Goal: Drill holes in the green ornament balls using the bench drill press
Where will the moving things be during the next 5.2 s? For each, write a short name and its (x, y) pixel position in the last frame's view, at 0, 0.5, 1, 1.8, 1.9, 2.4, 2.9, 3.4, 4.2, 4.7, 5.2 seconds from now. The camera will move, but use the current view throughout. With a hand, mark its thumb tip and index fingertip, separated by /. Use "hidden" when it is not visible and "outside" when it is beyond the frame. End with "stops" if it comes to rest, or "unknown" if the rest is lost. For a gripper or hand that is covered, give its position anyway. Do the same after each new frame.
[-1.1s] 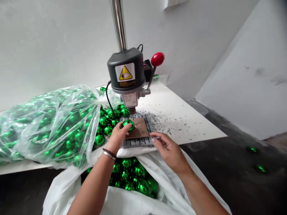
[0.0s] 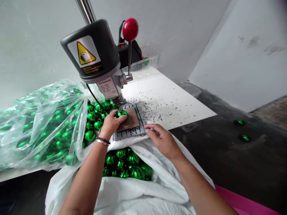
green ornament ball: (122, 115) (126, 116) (128, 117) (128, 116) (128, 115) (128, 115) (128, 115) (127, 115) (128, 114) (128, 114) (120, 135)
drill press lever with red knob: (130, 30) (130, 30) (130, 30) (130, 30) (130, 30) (125, 40) (138, 59) (142, 73) (143, 90) (136, 52) (138, 44)
left hand: (126, 116)/(120, 111) (129, 119)/(124, 112) (128, 119)/(124, 112) (128, 119)/(124, 112) (128, 120)/(124, 112) (129, 120)/(123, 112) (129, 119)/(123, 112) (129, 119)/(122, 112) (129, 119)/(124, 112) (129, 120)/(124, 114) (116, 148)/(112, 134)
right hand: (146, 130)/(143, 127) (146, 130)/(144, 128) (148, 46)/(148, 59) (115, 50)/(124, 56) unknown

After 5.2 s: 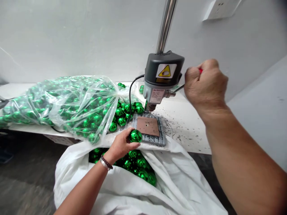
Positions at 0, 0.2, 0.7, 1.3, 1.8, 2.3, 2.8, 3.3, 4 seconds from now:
green ornament ball: (135, 137) (129, 148) (130, 161) stops
green ornament ball: (113, 127) (113, 127) (113, 124) (125, 124) (142, 119) (145, 121) stops
drill press lever with red knob: (199, 72) (200, 71) (200, 71) (197, 71) (195, 70) (194, 70) (196, 79) (200, 95) (193, 104)
left hand: (138, 143)/(136, 131) (131, 153)/(130, 137) (115, 129)/(113, 121) (128, 122)/(126, 123) (146, 117)/(143, 115) (151, 123)/(146, 116) (153, 125)/(148, 117) (153, 125)/(150, 119) (153, 125)/(150, 118)
right hand: (192, 70)/(193, 70) (192, 70)/(193, 69) (193, 69)/(194, 68) (193, 67)/(194, 68) (193, 66)/(193, 67) (193, 65)/(193, 65) (191, 72)/(194, 76) (191, 87)/(193, 90) (186, 97)/(189, 99)

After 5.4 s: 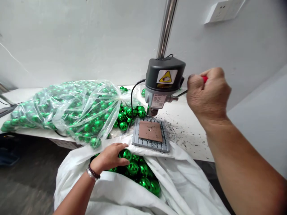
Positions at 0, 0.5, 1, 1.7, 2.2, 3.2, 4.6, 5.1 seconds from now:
green ornament ball: (126, 156) (117, 166) stops
green ornament ball: (123, 126) (124, 124) (131, 125) (146, 123) (149, 125) (150, 126) (151, 126) (148, 128)
drill press lever with red knob: (203, 79) (205, 79) (206, 82) (204, 82) (204, 84) (205, 91) (194, 118) (204, 88)
left hand: (130, 158)/(131, 144) (127, 125)/(123, 126) (130, 126)/(131, 122) (152, 126)/(145, 120) (153, 128)/(148, 120) (156, 130)/(151, 121) (155, 131)/(152, 125) (154, 134)/(151, 126)
right hand: (194, 77)/(196, 79) (194, 76)/(197, 78) (197, 75)/(198, 79) (195, 76)/(199, 81) (195, 77)/(199, 82) (195, 85)/(198, 88) (184, 113)/(189, 115) (192, 83)/(198, 86)

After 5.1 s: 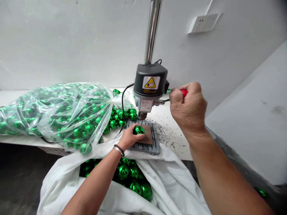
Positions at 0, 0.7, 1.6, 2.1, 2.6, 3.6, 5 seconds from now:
green ornament ball: (139, 131) (141, 175) stops
green ornament ball: (106, 129) (104, 127) (121, 133) (132, 129) (137, 128) (141, 129) (141, 129)
drill press lever with red knob: (183, 94) (184, 96) (184, 96) (184, 96) (183, 95) (184, 105) (187, 92)
left hand: (144, 137)/(142, 129) (109, 131)/(105, 125) (118, 126)/(120, 126) (134, 125)/(133, 124) (141, 129)/(138, 122) (146, 133)/(143, 125) (145, 134)/(141, 127)
right hand: (173, 89)/(179, 92) (173, 92)/(180, 93) (172, 94)/(182, 94) (174, 91)/(178, 93) (173, 90)/(178, 93) (174, 99)/(179, 102) (173, 93)/(179, 92)

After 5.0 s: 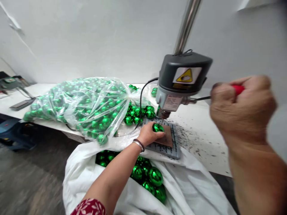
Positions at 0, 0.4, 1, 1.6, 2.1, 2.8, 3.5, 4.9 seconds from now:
green ornament ball: (158, 129) (133, 158) (131, 158) (131, 158) (131, 158) (131, 158) hidden hidden
green ornament ball: (129, 121) (129, 121) (128, 120) (148, 127) (155, 127) (158, 129) (159, 129) hidden
drill press lever with red knob: (237, 90) (236, 91) (234, 92) (232, 93) (231, 94) (231, 99) (224, 116) (229, 93)
left hand: (163, 135)/(158, 128) (138, 163)/(136, 152) (129, 126)/(130, 120) (149, 124)/(147, 122) (159, 127)/(155, 122) (163, 133)/(158, 124) (164, 134)/(159, 126) (120, 185)/(122, 171)

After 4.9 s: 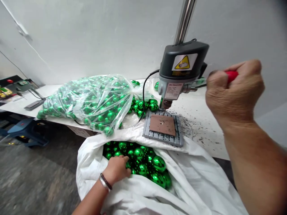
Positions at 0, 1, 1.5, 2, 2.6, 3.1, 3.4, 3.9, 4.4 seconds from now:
green ornament ball: hidden hidden hidden hidden hidden (144, 158) (146, 144) (151, 127) (156, 119)
drill press lever with red knob: (230, 76) (229, 78) (230, 79) (230, 80) (230, 84) (234, 82) (233, 82) stops
clear plastic bag of green balls: (90, 103) (90, 103) (92, 101) (94, 98) (97, 99) stops
left hand: (128, 170)/(129, 159) (129, 133)/(131, 129) (107, 126)/(104, 124) (107, 120)/(107, 119) (141, 142)/(144, 133) (146, 165)/(143, 150) (146, 145)/(146, 136) (152, 125)/(150, 120) (162, 122)/(158, 117)
right hand: (214, 74)/(221, 74) (212, 78)/(217, 74) (214, 74)/(218, 77) (216, 73)/(219, 76) (216, 77)/(221, 79) (221, 77)/(233, 80) (218, 78)/(230, 79) (219, 76)/(226, 80) (218, 74)/(221, 79)

